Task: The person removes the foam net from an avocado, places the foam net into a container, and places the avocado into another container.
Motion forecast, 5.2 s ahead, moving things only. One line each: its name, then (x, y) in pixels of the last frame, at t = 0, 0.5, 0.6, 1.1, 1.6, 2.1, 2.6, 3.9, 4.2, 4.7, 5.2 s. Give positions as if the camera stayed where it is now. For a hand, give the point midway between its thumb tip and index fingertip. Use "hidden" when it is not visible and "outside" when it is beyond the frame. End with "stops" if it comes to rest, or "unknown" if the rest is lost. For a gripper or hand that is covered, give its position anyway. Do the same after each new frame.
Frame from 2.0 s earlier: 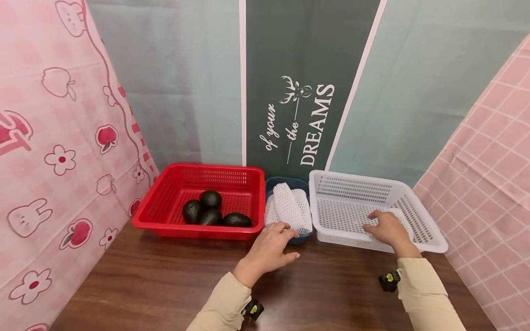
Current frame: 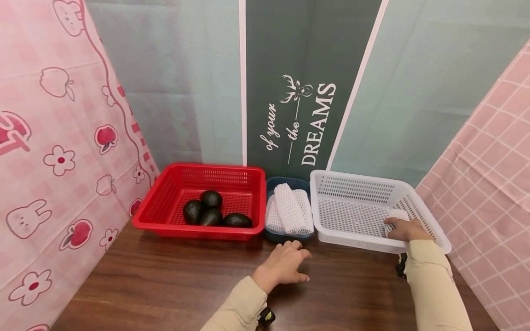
dark green avocado: hidden hidden hidden hidden (395, 211) (391, 211) (390, 213) (370, 220) (364, 225) (353, 232) (337, 241)
white foam net: (397, 222) (395, 220) (395, 220) (393, 219) (396, 207) (392, 206) (389, 207) (367, 212) (361, 217) (349, 223) (333, 233)
white foam net: (288, 207) (288, 207) (288, 207) (288, 207) (288, 207) (286, 205) (281, 206) (276, 208) stops
left hand: (316, 272) (316, 271) (316, 271) (315, 270) (312, 252) (310, 251) (302, 255) (289, 256) (283, 256) (274, 262) (265, 261)
right hand: (397, 232) (397, 235) (397, 234) (395, 231) (397, 214) (393, 213) (391, 214) (370, 224) (365, 230) (353, 238) (337, 246)

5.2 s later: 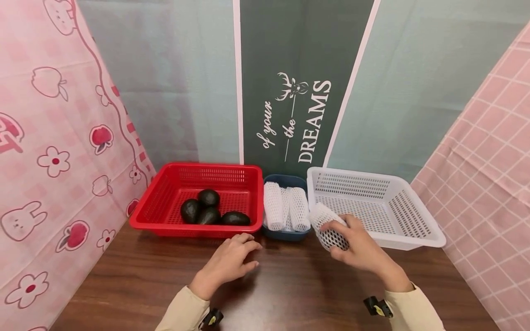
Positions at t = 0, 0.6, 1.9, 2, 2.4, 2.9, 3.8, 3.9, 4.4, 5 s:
dark green avocado: (334, 237) (314, 249) (286, 258) (285, 258) (284, 257) (282, 255) (286, 251) stops
white foam net: (330, 229) (308, 240) (279, 252) (278, 252) (276, 252) (275, 251) (280, 249) stops
left hand: (263, 259) (249, 259) (233, 261) (232, 261) (232, 261) (232, 261) (245, 261) (248, 259) (255, 253) (261, 249)
right hand: (334, 242) (316, 257) (288, 269) (288, 270) (288, 270) (289, 269) (300, 257) (302, 256) (305, 253) (308, 253)

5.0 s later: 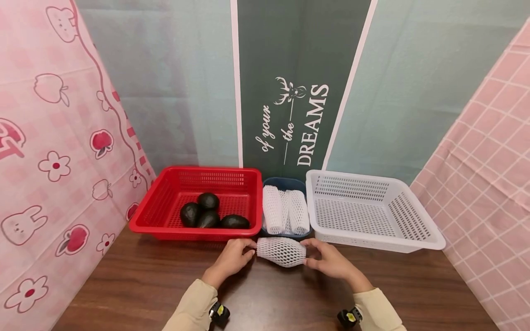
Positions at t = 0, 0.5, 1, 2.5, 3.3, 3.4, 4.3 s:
dark green avocado: (287, 252) (287, 253) (286, 252) (282, 256) (274, 257) (273, 257) (267, 258)
left hand: (260, 252) (267, 258) (272, 258) (270, 262) stops

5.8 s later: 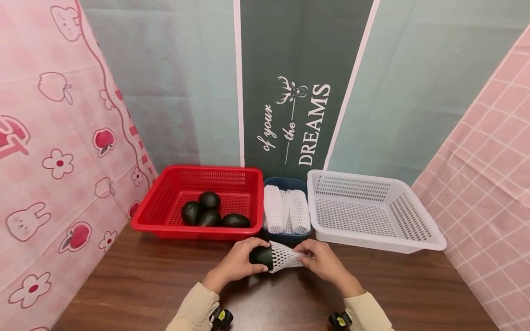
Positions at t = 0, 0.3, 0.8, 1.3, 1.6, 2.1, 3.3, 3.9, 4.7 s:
dark green avocado: (265, 257) (260, 257) (245, 258) (239, 256) (234, 256) (225, 256) (216, 251) (218, 243) (222, 218)
white foam net: (286, 257) (291, 256) (301, 258) (302, 251) (304, 237) (299, 208) (293, 205) (293, 203) (291, 194)
left hand: (273, 261) (264, 260) (251, 262) (246, 259) (240, 261) (230, 260) (222, 256) (224, 247) (228, 221)
right hand: (304, 259) (310, 257) (318, 259) (319, 252) (320, 235) (316, 208) (309, 208) (300, 218) (278, 221)

